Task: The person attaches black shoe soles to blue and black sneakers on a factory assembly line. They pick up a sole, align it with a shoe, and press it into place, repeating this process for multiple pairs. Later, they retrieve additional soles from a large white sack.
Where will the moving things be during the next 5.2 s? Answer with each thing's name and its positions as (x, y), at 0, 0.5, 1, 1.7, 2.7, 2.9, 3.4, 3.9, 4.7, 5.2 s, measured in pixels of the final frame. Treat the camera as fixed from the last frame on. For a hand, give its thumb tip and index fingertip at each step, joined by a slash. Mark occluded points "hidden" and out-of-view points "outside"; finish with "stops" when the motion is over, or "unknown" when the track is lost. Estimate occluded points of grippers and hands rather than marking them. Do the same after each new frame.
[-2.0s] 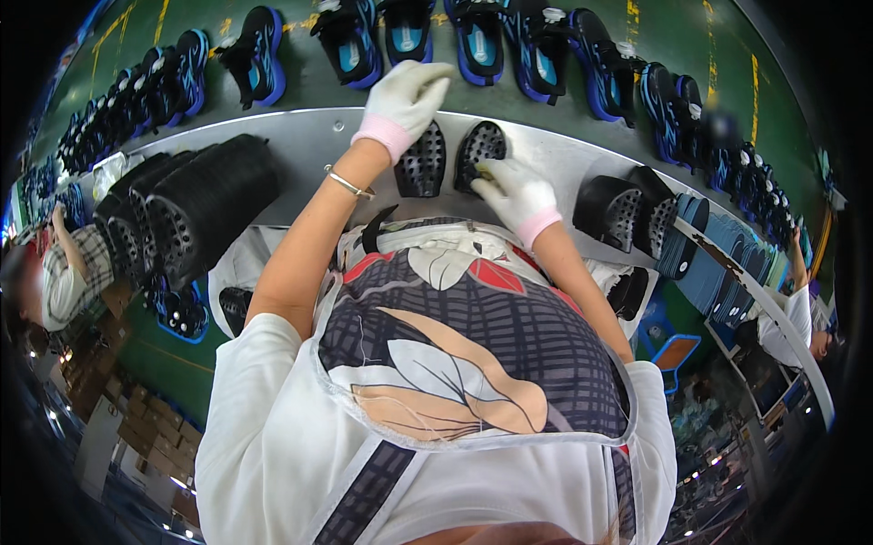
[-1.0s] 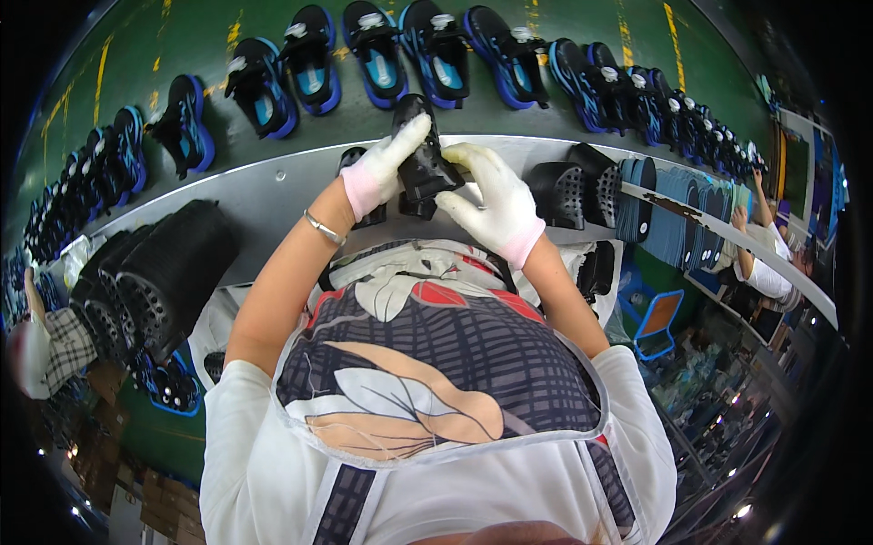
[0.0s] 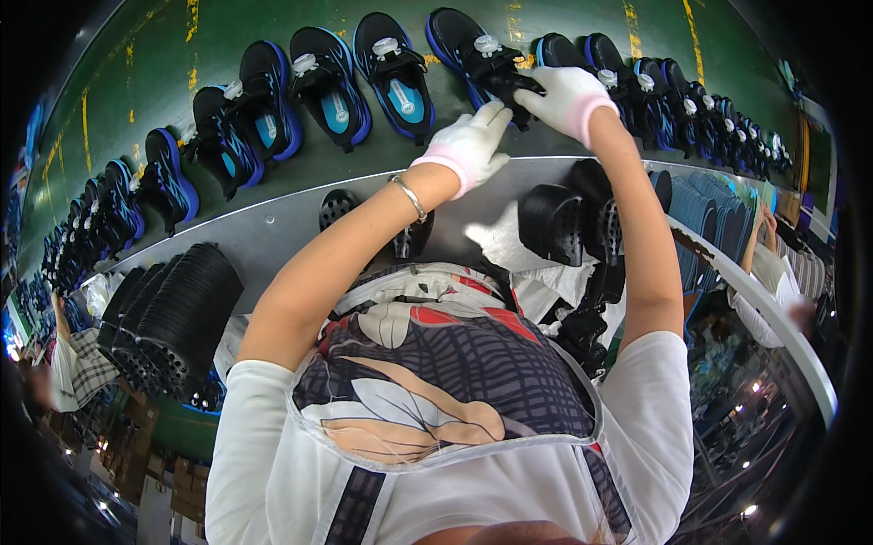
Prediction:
black and blue sneaker: (472, 59) (455, 56) (453, 53) (424, 72) hidden hidden hidden hidden hidden hidden
left hand: (504, 159)/(505, 116) (511, 134)/(498, 134) (502, 128)/(490, 129) (435, 179)/(431, 177) (339, 369)/(344, 361) (397, 374)/(402, 368) (432, 358)/(428, 354) (454, 364)/(459, 356) (476, 404)/(478, 396) (451, 473)/(450, 471)
right hand: (519, 96)/(541, 96) (475, 86)/(491, 86) (467, 82)/(480, 82) (444, 142)/(443, 124) (331, 296)/(332, 281) (330, 308)/(329, 293) (331, 321)/(328, 308) (342, 376)/(342, 367) (391, 427)/(387, 418) (395, 478)/(391, 472)

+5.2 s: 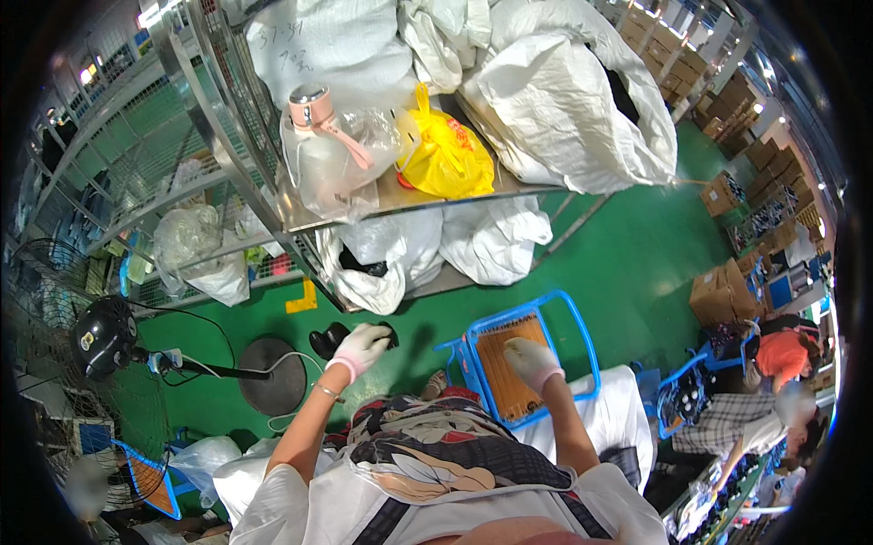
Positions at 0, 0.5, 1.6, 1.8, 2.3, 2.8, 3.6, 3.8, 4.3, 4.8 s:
left hand: (384, 340)/(385, 330) (567, 125)/(584, 102) (584, 119)/(572, 112) (588, 119)/(574, 113) (557, 127)/(547, 118) (561, 70)/(553, 65) (567, 60)/(550, 42) (583, 63)/(548, 45) (583, 63)/(550, 37) (578, 62)/(554, 38)
right hand: (505, 355)/(505, 351) (619, 189)/(621, 172) (605, 132)/(605, 137) (609, 138)/(609, 143) (579, 168)/(578, 154) (609, 114)/(604, 110) (580, 93)/(589, 91) (582, 96)/(589, 92) (578, 95)/(586, 92) (576, 96)/(591, 86)

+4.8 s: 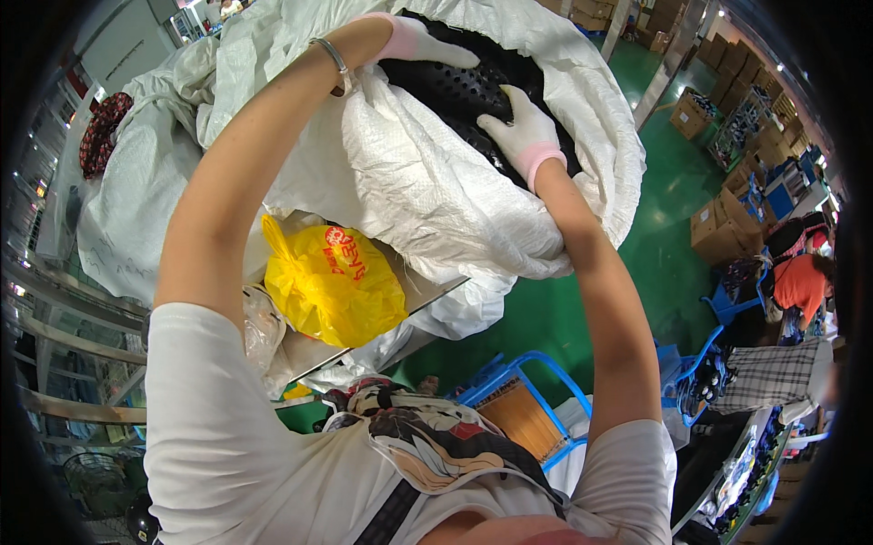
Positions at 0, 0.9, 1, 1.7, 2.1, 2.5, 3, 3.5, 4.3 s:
large white woven sack: (471, 150) (471, 150) (471, 150) (488, 188) (482, 199) (475, 204) (517, 185) (433, 129) (433, 129)
stack of black perforated shoe inserts: (453, 86) (546, 115) (554, 118) (374, 146) (355, 156) (353, 155) (358, 146) (345, 158) (366, 161)
left hand: (464, 69)/(421, 36) (507, 125)/(578, 34) (512, 133)/(590, 40) (346, 155)/(388, 76) (335, 168)/(380, 94) (334, 162)/(384, 87) (359, 168)/(374, 82) (333, 178)/(376, 96) (336, 177)/(389, 98)
right hand: (481, 119)/(503, 88) (587, 206)/(640, 138) (590, 212)/(649, 139) (467, 237)/(466, 208) (489, 147)/(483, 118) (509, 104)/(515, 97) (628, 99)/(644, 87) (591, 192)/(583, 156) (563, 192)/(566, 137)

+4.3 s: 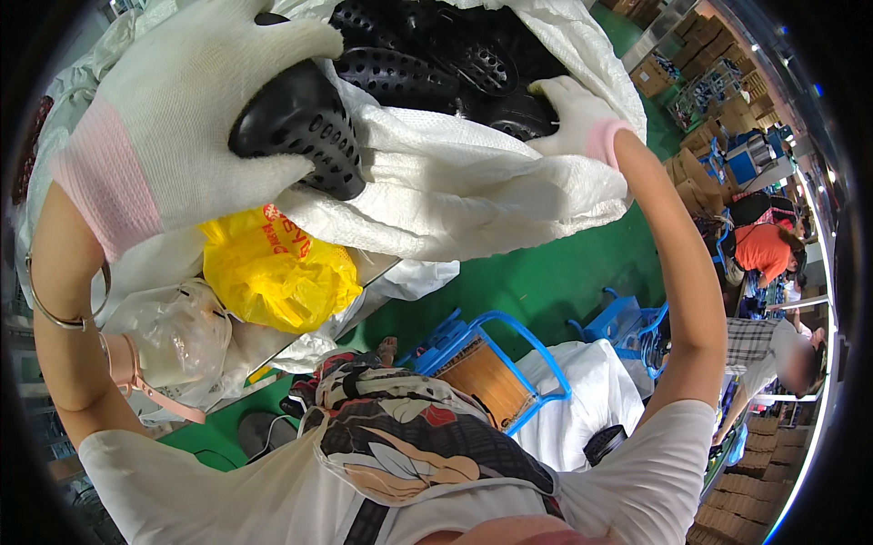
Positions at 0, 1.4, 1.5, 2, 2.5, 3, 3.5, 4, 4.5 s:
large white woven sack: (477, 150) (477, 150) (477, 150) (477, 150) (477, 150) (449, 97) (428, 78) (414, 74) (369, 18)
stack of black perforated shoe inserts: (300, 125) (339, 150) (344, 146) (324, 144) (325, 146) (320, 139) (300, 113) (284, 115) (296, 128)
left hand: (262, 150)/(331, 41) (323, 156)/(351, 70) (324, 156)/(347, 73) (313, 156)/(338, 69) (307, 157)/(335, 71) (298, 162)/(331, 65) (275, 149)/(311, 38) (272, 152)/(303, 47) (290, 143)/(268, 86)
right hand: (533, 150)/(537, 91) (484, 131)/(510, 83) (487, 127)/(508, 80) (481, 100)/(502, 71) (501, 84)/(505, 63) outside outside outside outside

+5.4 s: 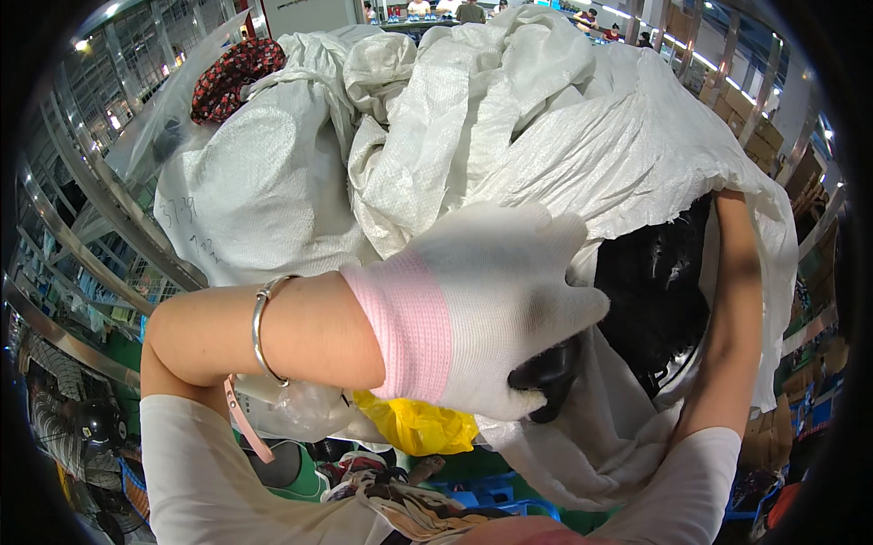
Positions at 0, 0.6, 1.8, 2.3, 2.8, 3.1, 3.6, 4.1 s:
large white woven sack: (634, 252) (634, 252) (634, 252) (634, 252) (634, 252) (634, 252) (634, 252) (658, 266)
left hand: (529, 381)/(567, 308) (521, 385)/(558, 313) (513, 372)/(561, 307) (526, 382)/(574, 308) (521, 379)/(570, 302) (526, 382)/(574, 307) (524, 374)/(574, 306) (531, 379)/(576, 316)
right hand: (690, 201)/(700, 191) (713, 241)/(724, 226) (706, 254)/(721, 233) (683, 212)/(699, 192) (682, 215)/(699, 191) (695, 220)/(713, 194) (703, 222)/(723, 186) (719, 234)/(750, 215)

